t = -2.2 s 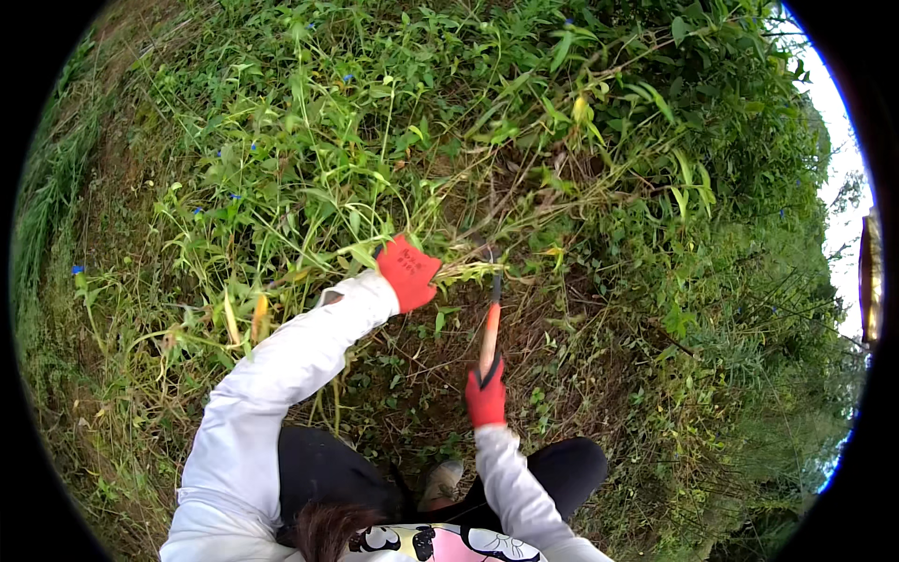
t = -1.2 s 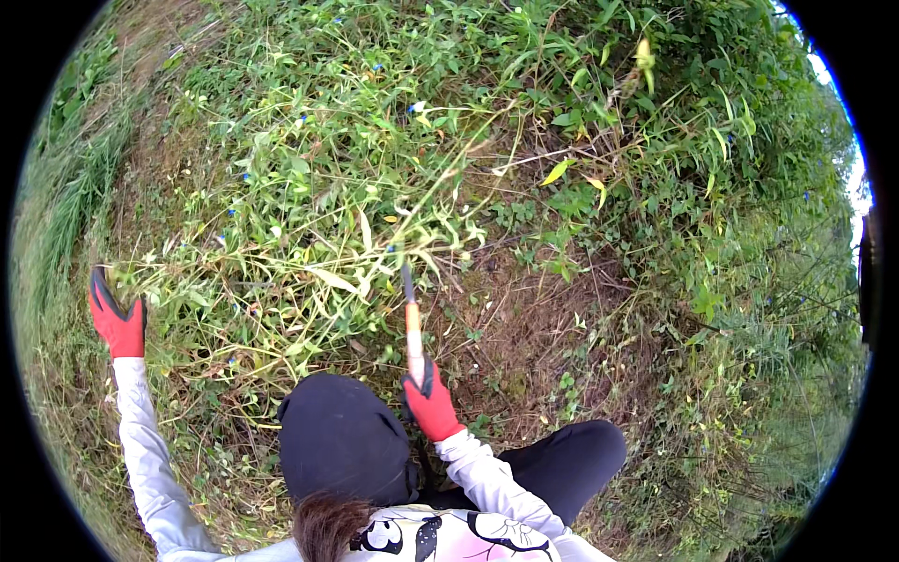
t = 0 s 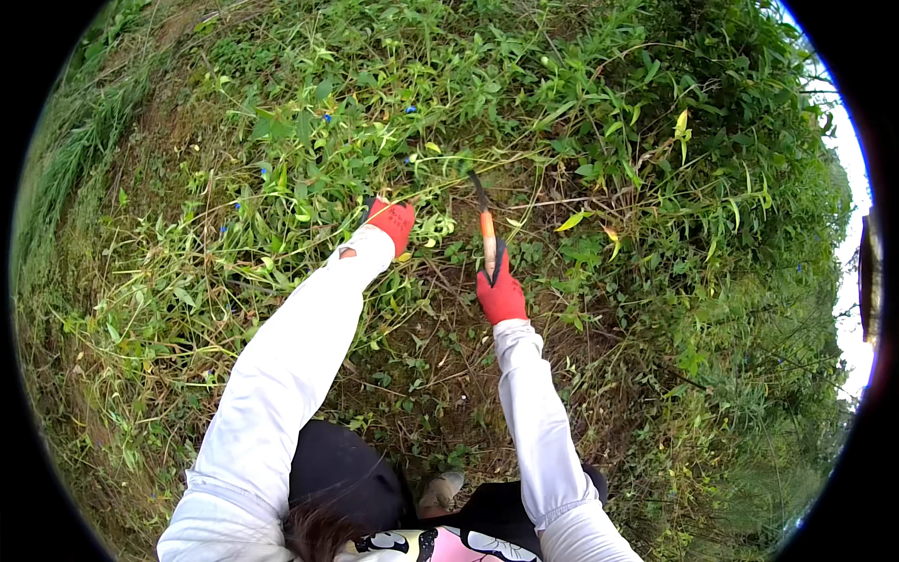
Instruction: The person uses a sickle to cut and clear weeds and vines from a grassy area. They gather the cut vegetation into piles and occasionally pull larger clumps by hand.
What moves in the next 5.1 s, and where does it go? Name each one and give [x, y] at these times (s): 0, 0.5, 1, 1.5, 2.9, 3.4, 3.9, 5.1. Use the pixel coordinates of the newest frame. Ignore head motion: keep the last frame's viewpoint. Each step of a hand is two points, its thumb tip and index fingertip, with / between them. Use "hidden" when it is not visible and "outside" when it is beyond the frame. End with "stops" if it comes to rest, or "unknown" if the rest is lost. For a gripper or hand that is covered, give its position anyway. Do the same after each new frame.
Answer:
sickle with orange and wooden handle: [486, 221] [519, 408] [478, 379] [486, 289] [463, 387] [432, 385] [502, 302] [334, 282]
clump of green weeds with brown stems: [379, 197] [360, 215] [367, 240] [368, 228] [349, 261] [342, 274] [221, 275] [197, 291]
left hand: [397, 231]/[401, 211] [390, 256]/[391, 209] [392, 279]/[433, 253] [382, 270]/[416, 226] [368, 283]/[387, 256] [358, 293]/[365, 255] [185, 281]/[184, 277] [164, 327]/[165, 321]
right hand: [480, 274]/[505, 245] [490, 458]/[514, 438] [465, 434]/[480, 409] [478, 342]/[496, 318] [460, 443]/[476, 415] [427, 441]/[448, 414] [479, 359]/[498, 336] [342, 342]/[358, 310]

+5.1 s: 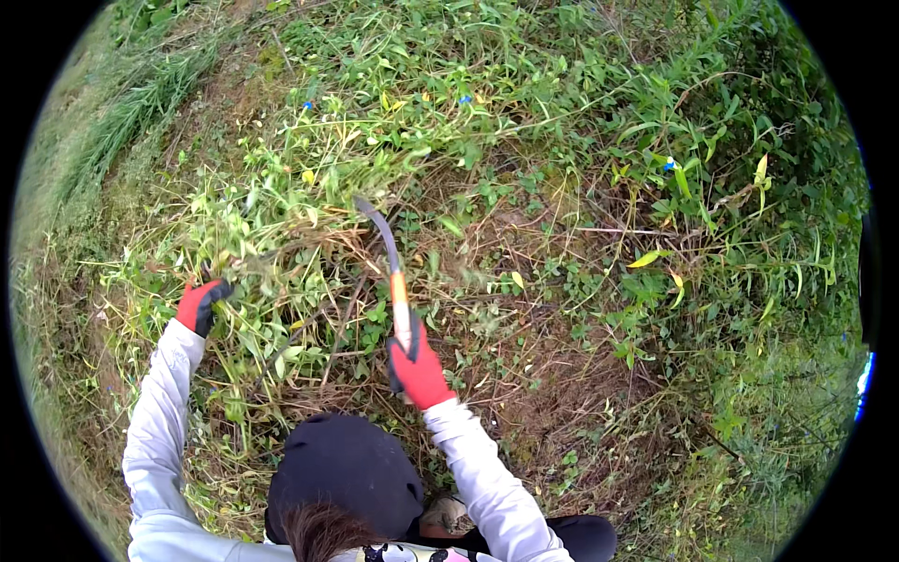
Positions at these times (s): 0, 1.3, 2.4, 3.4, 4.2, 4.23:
sickle with orange and wooden handle: [398, 281] [493, 135] [542, 208] [505, 255] [551, 327] [554, 307]
clump of green weeds with brown stems: [253, 260] [174, 290] stops
tangle of blue-flowered weeds: [407, 133] [407, 124] [406, 156] [417, 203] [376, 283] [369, 292]
left hand: [211, 287]/[213, 282] [407, 161]/[402, 115] [388, 174]/[391, 134] [392, 210]/[404, 182] [344, 293]/[359, 263] [330, 307]/[343, 275]
right hand: [393, 343]/[416, 315] [496, 190]/[521, 158] [527, 277]/[554, 245] [505, 325]/[532, 285] [526, 414]/[554, 375] [524, 394]/[552, 355]

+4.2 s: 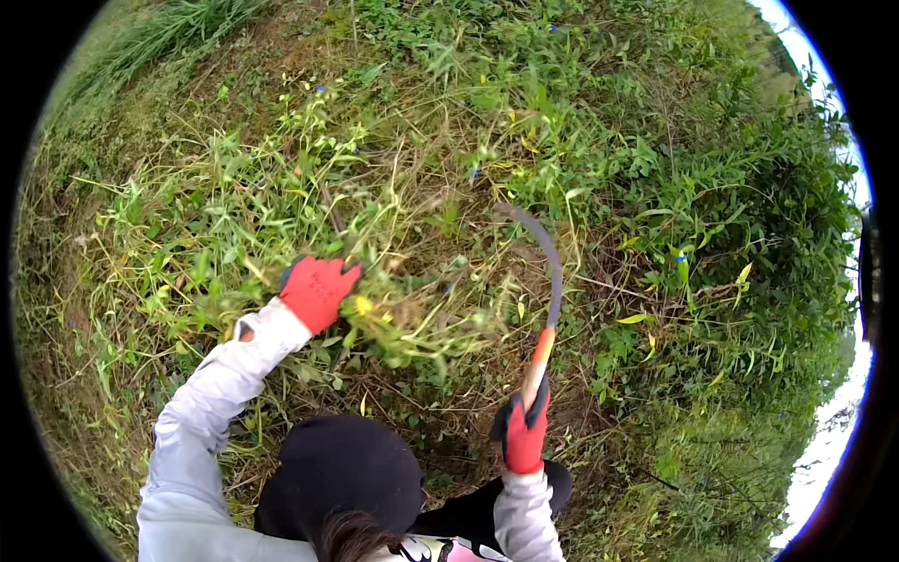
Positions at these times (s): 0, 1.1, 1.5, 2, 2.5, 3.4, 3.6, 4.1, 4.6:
sickle with orange and wooden handle: [545, 339] [540, 361] [471, 348] [514, 417] [463, 438] [455, 326] [435, 331] [445, 328] [458, 386]
tangle of blue-flowered weeds: [372, 288] [359, 301] [353, 296] [326, 302] [311, 307] [144, 254] stops
small tuft of green weeds: hidden hidden hidden hidden hidden hidden [366, 335] [350, 335] [258, 394]
left hand: [335, 297]/[355, 269] [395, 367]/[381, 348] [386, 372]/[413, 315] [388, 366]/[393, 327] [344, 380]/[344, 351] [63, 357]/[54, 320] [327, 370]/[333, 295] [344, 349]/[338, 320] [237, 402]/[233, 374]
right hand: [507, 409]/[535, 378] [498, 404]/[515, 387] [463, 411]/[491, 381] [486, 475]/[507, 449] [455, 492]/[477, 462] [457, 386]/[472, 355] [444, 390]/[459, 355] [453, 387]/[469, 356] [453, 457]/[465, 425]

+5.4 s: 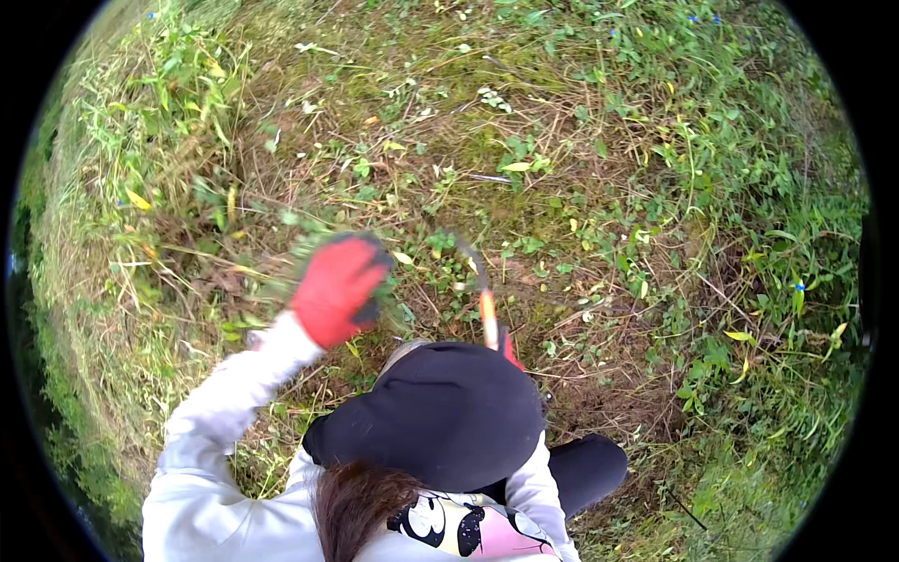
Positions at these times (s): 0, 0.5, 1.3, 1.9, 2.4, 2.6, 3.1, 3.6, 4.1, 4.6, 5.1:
sickle with orange and wooden handle: [486, 301] [491, 339] [585, 360] [593, 317] [653, 347] [681, 409] [697, 513] [694, 474] [672, 503] [654, 505] [667, 481]
left hand: [363, 306]/[377, 254] [405, 291]/[406, 247] [255, 276]/[253, 254] [213, 262]/[200, 220] [205, 166]/[203, 134] [316, 84]/[331, 50] [612, 286]/[636, 298] [561, 289]/[590, 292] [573, 272]/[593, 265] [508, 269]/[520, 255] [522, 442]/[530, 432]
right hand: [482, 361]/[507, 332] [483, 401]/[508, 377] [557, 423]/[576, 403] [585, 367]/[597, 352] [611, 404]/[634, 391] [636, 449]/[650, 433] [645, 531]/[647, 519] [650, 490]/[642, 480] [619, 520]/[629, 503] [600, 514]/[629, 514] [610, 493]/[639, 488]

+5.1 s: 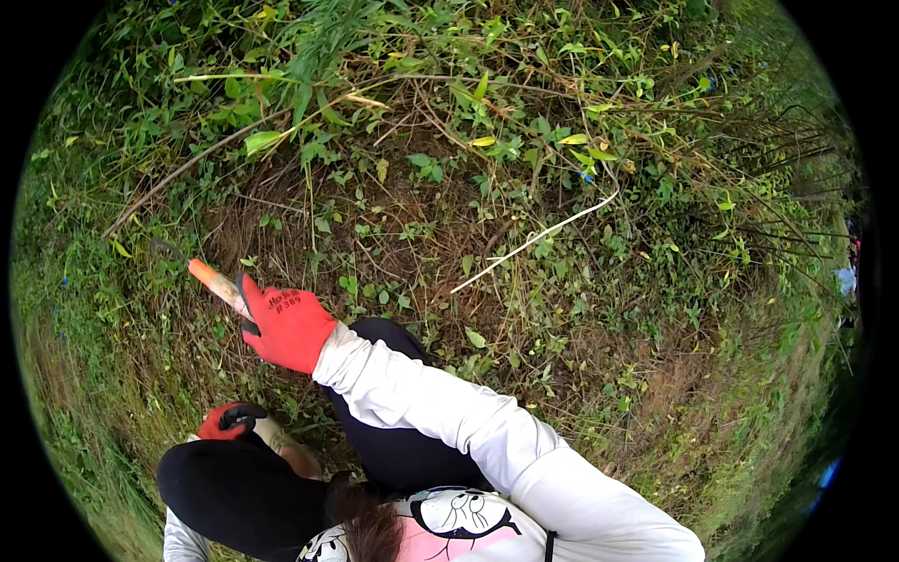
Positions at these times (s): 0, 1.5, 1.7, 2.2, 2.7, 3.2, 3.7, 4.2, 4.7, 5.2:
sickle with orange and wooden handle: [199, 270] [669, 195] [542, 153] [532, 190] [518, 195] [581, 355] [512, 268] [607, 341] [500, 114] [439, 116]
bundle of dry stalks with a blue flower: hidden [551, 136] [480, 112] [509, 136] [485, 152] [402, 192] [368, 225] [315, 205] [400, 211] [386, 127]
left hand: [246, 430]/[252, 413] [426, 258]/[473, 257] [483, 231]/[525, 232] [447, 144]/[464, 116] [437, 155]/[443, 138] [374, 191]/[391, 168] [353, 250]/[353, 217] [291, 218]/[293, 191] [393, 223]/[399, 214] [380, 110]/[389, 93]
right hand: [247, 337]/[248, 276] [618, 226]/[623, 224] [533, 208]/[551, 189] [517, 230]/[549, 212] [500, 248]/[532, 228] [542, 400]/[563, 386] [522, 330]/[542, 303] [590, 399]/[589, 387] [485, 169]/[504, 155] [444, 176]/[471, 144]

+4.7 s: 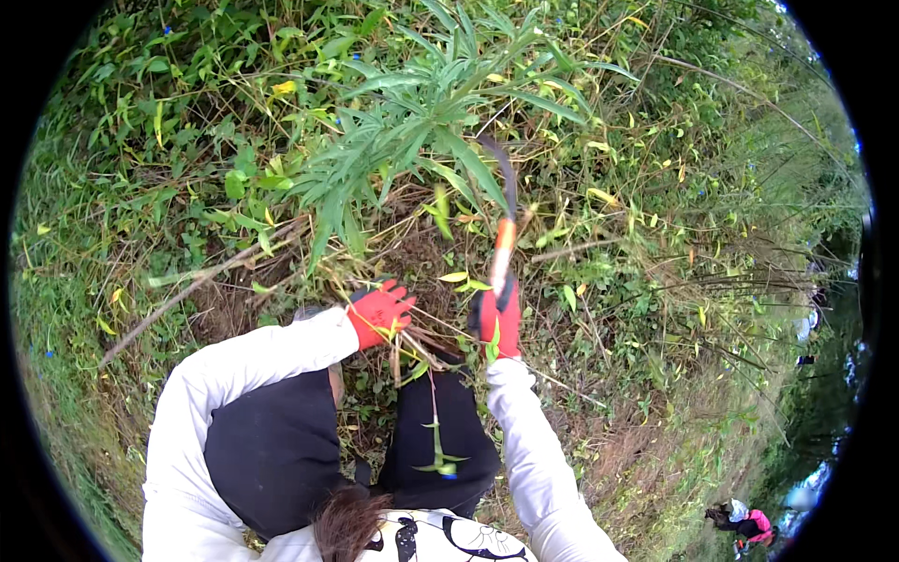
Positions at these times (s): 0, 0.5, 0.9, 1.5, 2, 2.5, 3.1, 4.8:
sickle with orange and wooden handle: [506, 230] [447, 226] [487, 293] [523, 378] [473, 294] [518, 390] [366, 309] [421, 286]
bundle of dry stalks with a blue flower: [400, 320] [390, 223] [422, 278] [417, 309] [372, 298] [291, 329] [265, 352] [339, 313]
left hand: [390, 326]/[396, 318] [385, 204]/[397, 185] [374, 217]/[390, 213] [390, 303]/[394, 289] [351, 307]/[359, 281] [267, 340]/[264, 330] [253, 354]/[255, 345] [310, 300]/[318, 279]
right hand: [485, 289]/[502, 271] [447, 294]/[475, 261] [473, 355]/[502, 321] [499, 440]/[521, 414] [470, 366]/[492, 338] [507, 448]/[511, 428] [383, 355]/[392, 340] [404, 336]/[434, 316]

